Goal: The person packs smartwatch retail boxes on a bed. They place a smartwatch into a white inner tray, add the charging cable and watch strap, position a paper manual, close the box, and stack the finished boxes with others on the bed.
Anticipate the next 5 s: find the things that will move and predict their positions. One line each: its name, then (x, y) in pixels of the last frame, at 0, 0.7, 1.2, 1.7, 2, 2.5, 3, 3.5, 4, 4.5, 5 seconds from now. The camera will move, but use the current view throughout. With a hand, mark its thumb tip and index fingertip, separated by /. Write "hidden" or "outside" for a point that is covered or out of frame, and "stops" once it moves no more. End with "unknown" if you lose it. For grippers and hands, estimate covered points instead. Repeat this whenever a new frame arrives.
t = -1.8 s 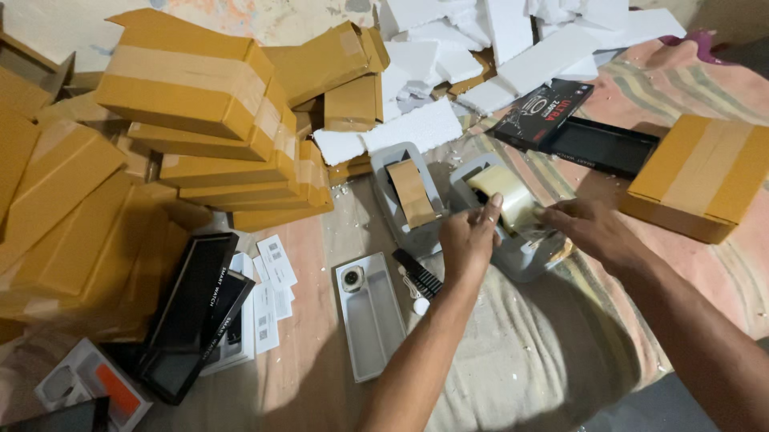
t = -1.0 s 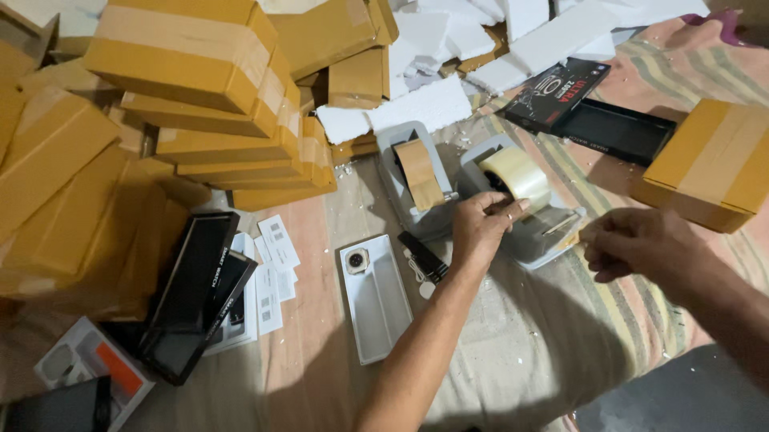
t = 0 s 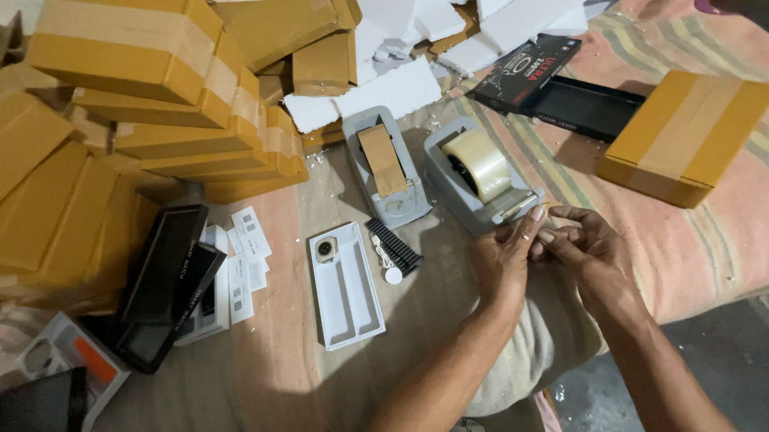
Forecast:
strip of clear tape: (542, 226) (540, 233) (536, 248) (426, 289) (375, 273) (335, 252) (327, 255) stops
left hand: (534, 214)/(542, 230) (536, 218)/(542, 228) (525, 235)/(541, 250) (430, 340)/(407, 283) (326, 318)/(306, 293) (306, 238)/(314, 259) (301, 241)/(319, 256) (299, 241)/(321, 257) (300, 241)/(322, 257) (303, 244)/(324, 261) (301, 243)/(320, 270)
right hand: (550, 235)/(552, 213) (548, 241)/(557, 217) (543, 256)/(556, 225) (438, 293)/(447, 237) (375, 277)/(380, 227) (347, 253)/(349, 212) (336, 249)/(340, 212) (344, 251)/(344, 213) (339, 249)/(342, 213) (338, 251)/(342, 214) (337, 256)/(342, 215)

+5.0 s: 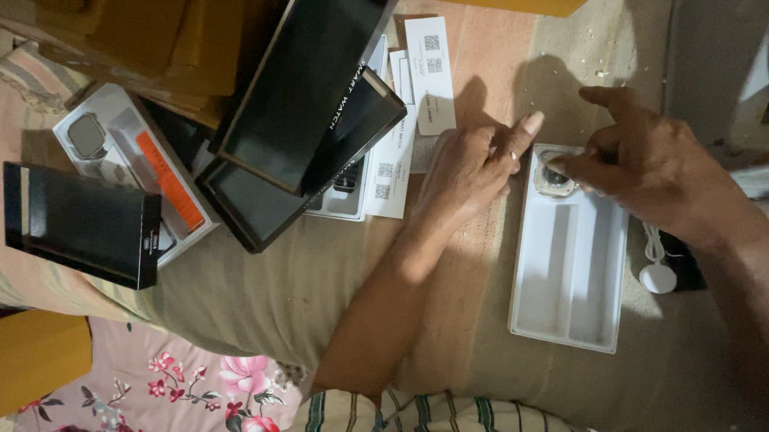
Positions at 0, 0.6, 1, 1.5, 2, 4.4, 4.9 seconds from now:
left hand: (534, 124)/(515, 169) (542, 150)/(514, 160) (546, 150)/(510, 166) (535, 150)/(511, 166) (527, 190)/(520, 156) (571, 195)/(607, 162) (578, 234)/(603, 181)
right hand: (564, 168)/(600, 96) (565, 168)/(599, 99) (564, 166)/(595, 99) (570, 160)/(603, 97) (565, 157)/(592, 97) outside/(753, 112) outside/(742, 114)

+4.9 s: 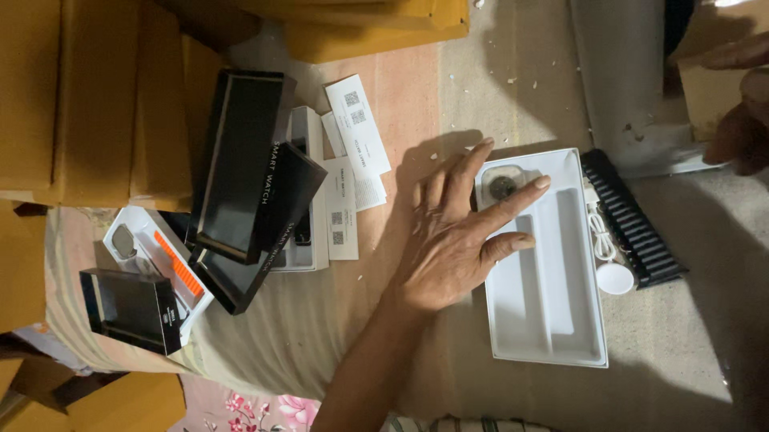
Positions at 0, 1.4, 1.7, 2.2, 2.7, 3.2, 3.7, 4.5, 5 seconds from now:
white inner tray with smartwatch: (543, 257) (543, 257) (543, 257) (557, 255) (589, 244) (599, 241) (592, 237) stops
left hand: (531, 246)/(542, 188) (486, 233)/(457, 177) (482, 230)/(459, 170) (483, 232)/(456, 154) (479, 229)/(447, 151) (481, 240)/(469, 157) (480, 246)/(464, 166) (478, 241)/(482, 187) (477, 236)/(482, 190)
right hand: (739, 87)/(707, 70) (526, 229)/(554, 147) (519, 245)/(587, 214) (528, 222)/(565, 239) (569, 210)/(593, 228) (588, 201)/(598, 218) (574, 199)/(590, 214) (574, 200)/(588, 213) (571, 204)/(591, 220)

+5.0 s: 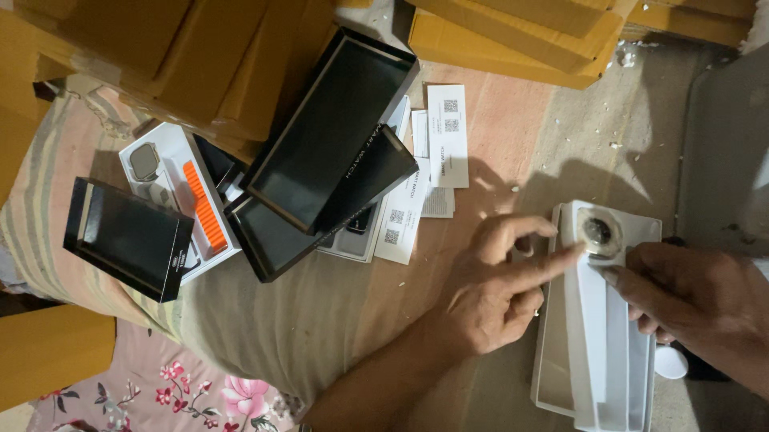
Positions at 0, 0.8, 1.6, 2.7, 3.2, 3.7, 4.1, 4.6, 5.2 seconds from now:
white inner tray with smartwatch: (615, 314) (606, 317) (619, 332) (633, 343) (639, 352) (641, 358) (642, 361) (653, 371) (646, 361)
white watch box base: (596, 313) (596, 313) (615, 333) (631, 346) (634, 355) (636, 359) (639, 362) (651, 374) (645, 364)
left hand: (537, 284)/(576, 244) (572, 269)/(555, 254) (576, 262)/(576, 218) (558, 262)/(559, 238) (560, 262)/(559, 233) (558, 267)/(562, 239) (554, 259)/(566, 228) (562, 238)/(566, 218) outside
right hand: (619, 279)/(630, 300) (605, 288)/(635, 315) (631, 311)/(637, 307) (599, 309)/(657, 271) (577, 306)/(609, 233) (571, 311)/(588, 235) (569, 325)/(589, 246) (686, 253)/(672, 236) outside

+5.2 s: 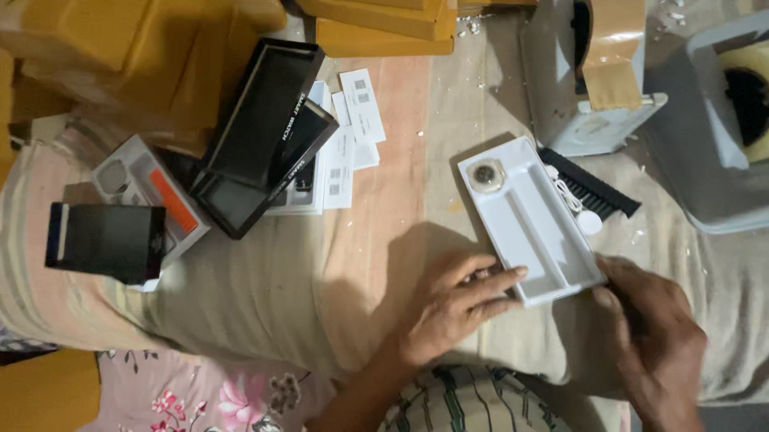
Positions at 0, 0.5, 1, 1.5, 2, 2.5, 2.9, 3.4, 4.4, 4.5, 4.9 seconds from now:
white inner tray with smartwatch: (530, 221) (526, 218) (516, 216) (521, 204) (524, 201) (526, 201) (524, 195) (523, 197) (529, 187) (531, 187) (519, 178)
white watch box base: (530, 223) (526, 221) (515, 219) (520, 207) (521, 204) (523, 204) (521, 198) (521, 199) (529, 190) (531, 190) (518, 181)
left hand: (518, 309)/(525, 270) (516, 305)/(520, 275) (513, 307)/(489, 267) (506, 299)/(491, 275) (502, 300)/(504, 281) (503, 298)/(502, 281) (500, 298)/(496, 287) (499, 303)/(498, 290) (512, 265)/(523, 241) (517, 261)/(529, 242) (515, 264)/(521, 251)
right hand: (608, 298)/(610, 266) (576, 297)/(576, 275) (521, 308)/(522, 282) (519, 300)/(517, 276) (551, 288)/(535, 266) (567, 297)/(541, 262) (546, 303)/(505, 275) (538, 306)/(497, 278) (550, 286)/(619, 227) (530, 291)/(620, 217) (512, 266)/(595, 204)

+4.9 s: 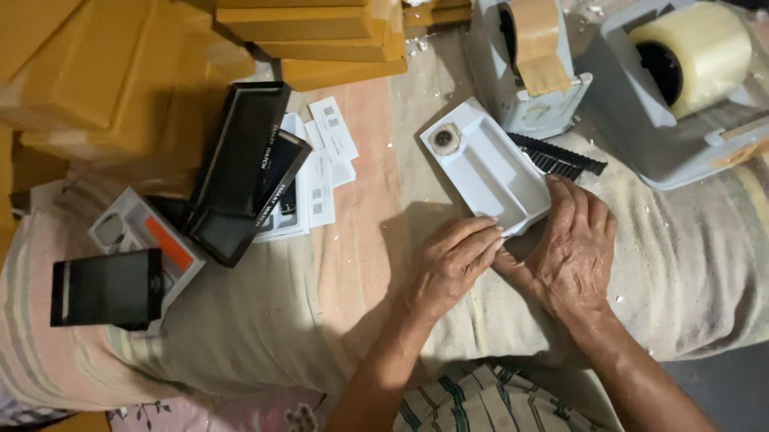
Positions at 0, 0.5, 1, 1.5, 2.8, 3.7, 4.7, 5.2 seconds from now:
white inner tray with smartwatch: (484, 168) (479, 169) (438, 195) (443, 196) (446, 194) (461, 213) stops
white watch box base: (484, 170) (478, 171) (438, 198) (443, 199) (446, 197) (462, 215) stops
left hand: (494, 245)/(496, 233) (488, 244)/(487, 231) (502, 292)/(489, 234) (481, 261)/(457, 240) (489, 273)/(436, 217) (412, 227)/(400, 195) (521, 207)/(472, 152) (515, 202)/(469, 144)
right hand: (495, 250)/(555, 178) (548, 238)/(543, 204) (542, 235)/(533, 218) (526, 258)/(521, 236) (500, 290)/(482, 255) (430, 239)/(444, 170) (532, 257)/(554, 211) (686, 251)/(669, 220)

